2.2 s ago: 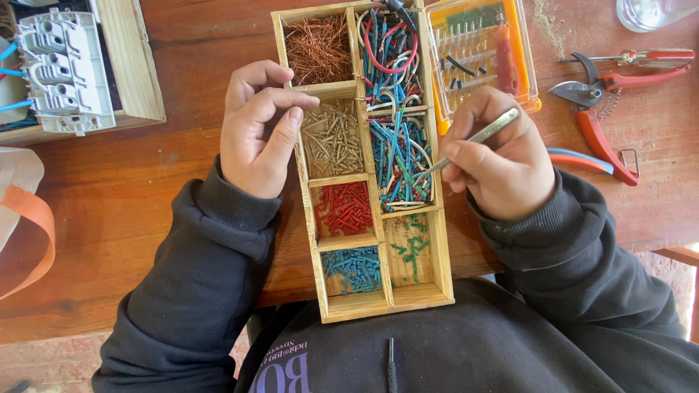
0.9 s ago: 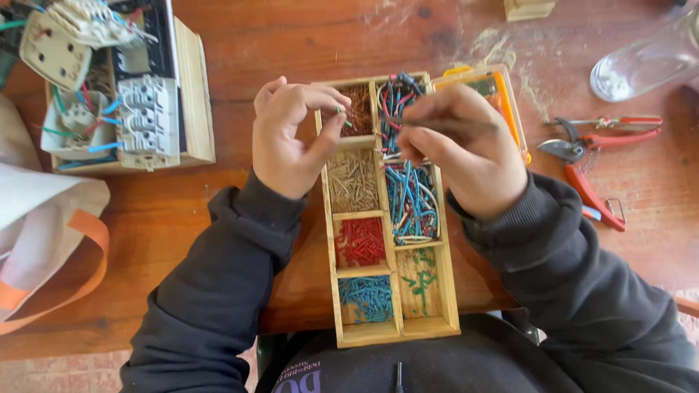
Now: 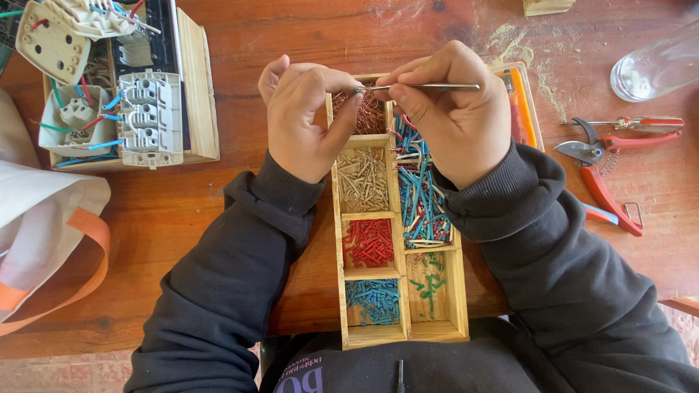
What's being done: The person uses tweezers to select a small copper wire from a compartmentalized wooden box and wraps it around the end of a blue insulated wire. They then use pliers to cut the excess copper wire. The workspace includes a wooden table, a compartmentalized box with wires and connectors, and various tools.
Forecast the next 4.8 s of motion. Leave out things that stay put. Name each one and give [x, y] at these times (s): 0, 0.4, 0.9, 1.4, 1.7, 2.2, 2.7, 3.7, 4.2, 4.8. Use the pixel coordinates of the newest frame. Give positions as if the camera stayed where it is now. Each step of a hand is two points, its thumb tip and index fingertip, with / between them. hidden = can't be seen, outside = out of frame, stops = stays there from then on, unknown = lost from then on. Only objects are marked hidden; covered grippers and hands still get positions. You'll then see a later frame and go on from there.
metal tweezers: [422, 86] [419, 84] [413, 91] [419, 88] [425, 79] [415, 88] [426, 78] [412, 97] stops
short green wire piece: [358, 90] [357, 88] [358, 91] [358, 89] [355, 87] [355, 87] [349, 83] [331, 84] stops
left hand: [356, 91]/[354, 97] [354, 91]/[353, 96] [360, 93]/[356, 96] [359, 93]/[355, 100] [356, 93]/[354, 98] [356, 90]/[353, 95] [348, 87]/[349, 92] [340, 76]/[357, 91] stops
right hand: [393, 89]/[409, 88] [388, 91]/[405, 83] [384, 95]/[410, 94] [390, 90]/[412, 92] [399, 79]/[422, 84] [388, 88]/[408, 89] [405, 75]/[423, 81] [395, 91]/[400, 97] [392, 88]/[397, 100] [388, 90]/[393, 102]

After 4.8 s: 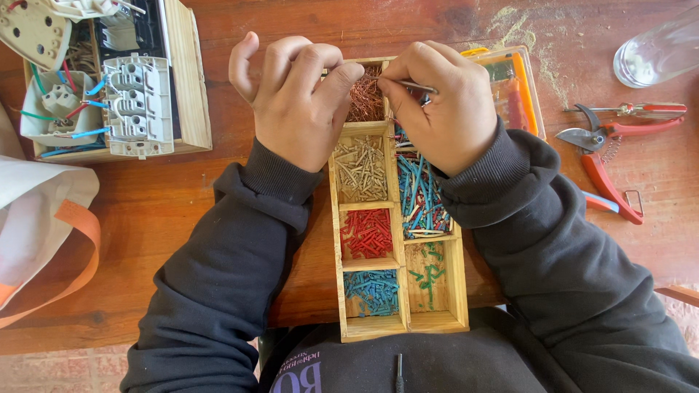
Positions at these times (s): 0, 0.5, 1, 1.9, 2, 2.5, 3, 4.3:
metal tweezers: [406, 83] [414, 77] [412, 80] [411, 85] [408, 80] [405, 86] [401, 94] [507, 272]
short green wire piece: [325, 72] hidden hidden [317, 68] [313, 71] [312, 73] [330, 57] [434, 275]
left hand: [339, 63]/[352, 78] [334, 72]/[352, 77] [323, 67]/[345, 71] [328, 51]/[342, 72] [338, 54]/[346, 71] [327, 55]/[345, 73] [323, 49]/[333, 55] [355, 121]/[366, 124]
right hand: [386, 76]/[391, 89] [392, 74]/[403, 85] [393, 77]/[403, 90] [388, 69]/[376, 61] [389, 67]/[371, 60] [386, 83]/[385, 87] [384, 90]/[391, 93] [463, 270]/[440, 268]

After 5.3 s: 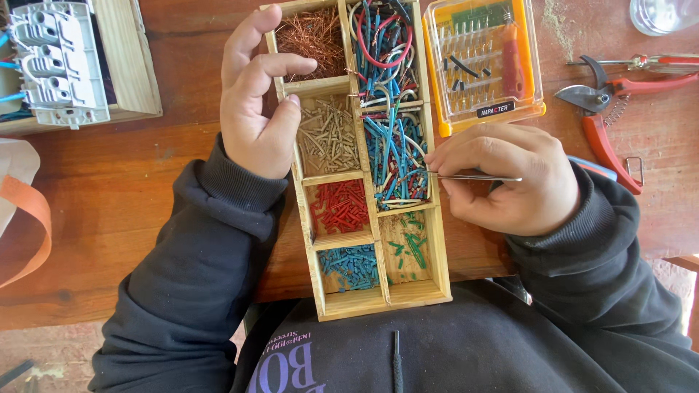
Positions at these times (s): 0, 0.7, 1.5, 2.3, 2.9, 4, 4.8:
metal tweezers: [467, 177] [458, 179] [460, 179] [442, 73] [471, 124] [512, 125] [447, 212]
short blue wire piece: hidden hidden hidden hidden hidden [436, 156] [366, 228]
left hand: [287, 98]/[309, 70] [289, 101]/[308, 72] [291, 101]/[311, 73] [289, 100]/[309, 74] [290, 101]/[310, 76] [293, 86]/[313, 73] [293, 82]/[313, 72]
right hand: [444, 169]/[442, 173] [435, 165]/[434, 168] [434, 169]/[435, 174] [425, 68]/[423, 63] [441, 125]/[442, 124] [487, 123]/[493, 121] [428, 221]/[424, 218]

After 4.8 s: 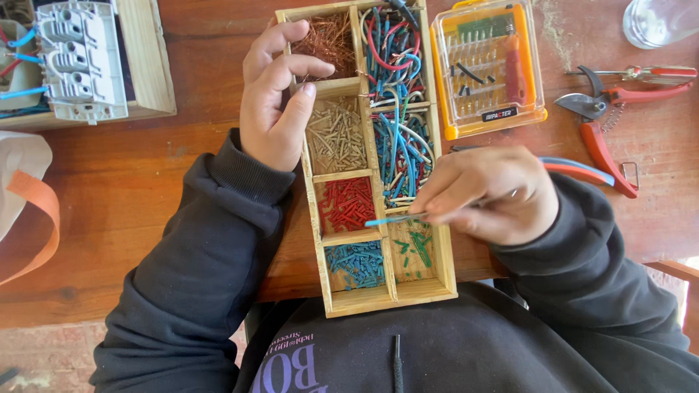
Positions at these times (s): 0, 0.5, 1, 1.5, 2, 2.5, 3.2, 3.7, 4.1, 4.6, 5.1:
metal tweezers: [459, 206] [396, 256] [485, 168] [467, 190] [459, 157] [434, 74] [437, 139] [457, 136] [424, 138] [440, 121] [473, 111]
curved white wire piece: [404, 200] [404, 200] [404, 200] [410, 198] [417, 170] [407, 53] [396, 49] stops
long blue insulated wire: [394, 142] [394, 142] [394, 142] [394, 142] [394, 142] [394, 142] [394, 142] [394, 142] [402, 139] [411, 131] [419, 141]
right hand: [440, 215]/[436, 212] [441, 272]/[399, 263] [456, 170]/[452, 166] [451, 195]/[434, 194] [450, 153]/[448, 154] [443, 86]/[451, 89] [449, 119]/[448, 117] [446, 134]/[424, 144] [439, 127]/[427, 129] [458, 114]/[448, 111] [474, 97]/[472, 98]

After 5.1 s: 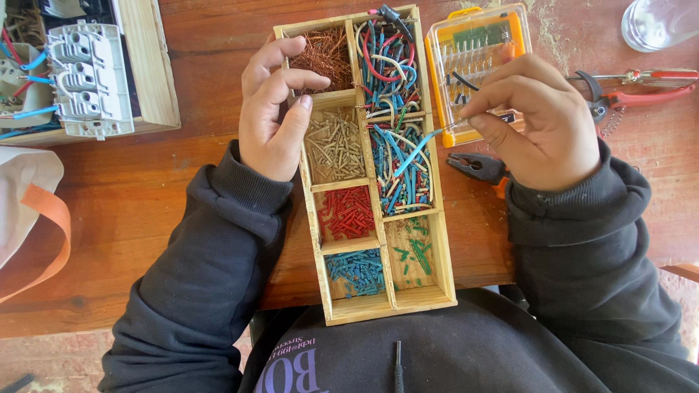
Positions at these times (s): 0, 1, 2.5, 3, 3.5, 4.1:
metal tweezers: [470, 120] [463, 86] [407, 126] [395, 24] [359, 36] [349, 37]
long blue insulated wire: [416, 152] [449, 61] [337, 123] [315, 36] [319, 34] [329, 40]
left hand: [304, 99]/[324, 88] [305, 99]/[325, 88] [328, 114]/[350, 112] [308, 44]/[318, 30] [299, 33]/[322, 34] [315, 43]/[332, 48]
right hand: [471, 106]/[469, 108] [471, 103]/[474, 101] [404, 137]/[405, 132] [419, 52]/[417, 41] [380, 42]/[366, 44] [362, 41]/[347, 12]

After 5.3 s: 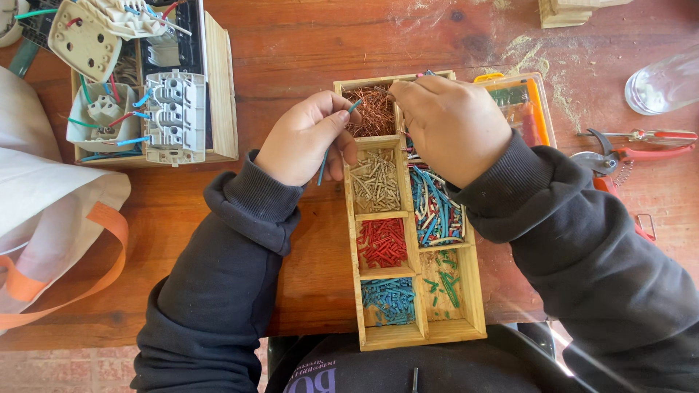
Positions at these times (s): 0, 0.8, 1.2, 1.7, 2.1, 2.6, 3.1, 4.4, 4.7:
metal tweezers: hidden hidden hidden hidden hidden hidden hidden [359, 82] [379, 69]
long blue insulated wire: [339, 129] [350, 113] [347, 111] [344, 110] [338, 108] [335, 106] [323, 91] [318, 42] [318, 41]
thin copper strand: hidden [364, 103] [364, 99] [371, 94] [379, 88] [403, 69] [436, 53] [360, 62] [356, 56]
left hand: [346, 113]/[356, 124] [345, 115]/[353, 127] [340, 113]/[348, 127] [336, 113]/[343, 127] [331, 111]/[337, 125] [326, 109]/[334, 124] [318, 103]/[331, 115] [359, 38]/[353, 51] [347, 35]/[348, 45]
right hand: [416, 109]/[394, 87] [365, 101]/[369, 104] [370, 96]/[373, 94] [392, 84]/[391, 86] [407, 72]/[408, 72] [432, 53]/[432, 50] [443, 43]/[453, 43] [370, 85]/[380, 82] [362, 72]/[386, 82]

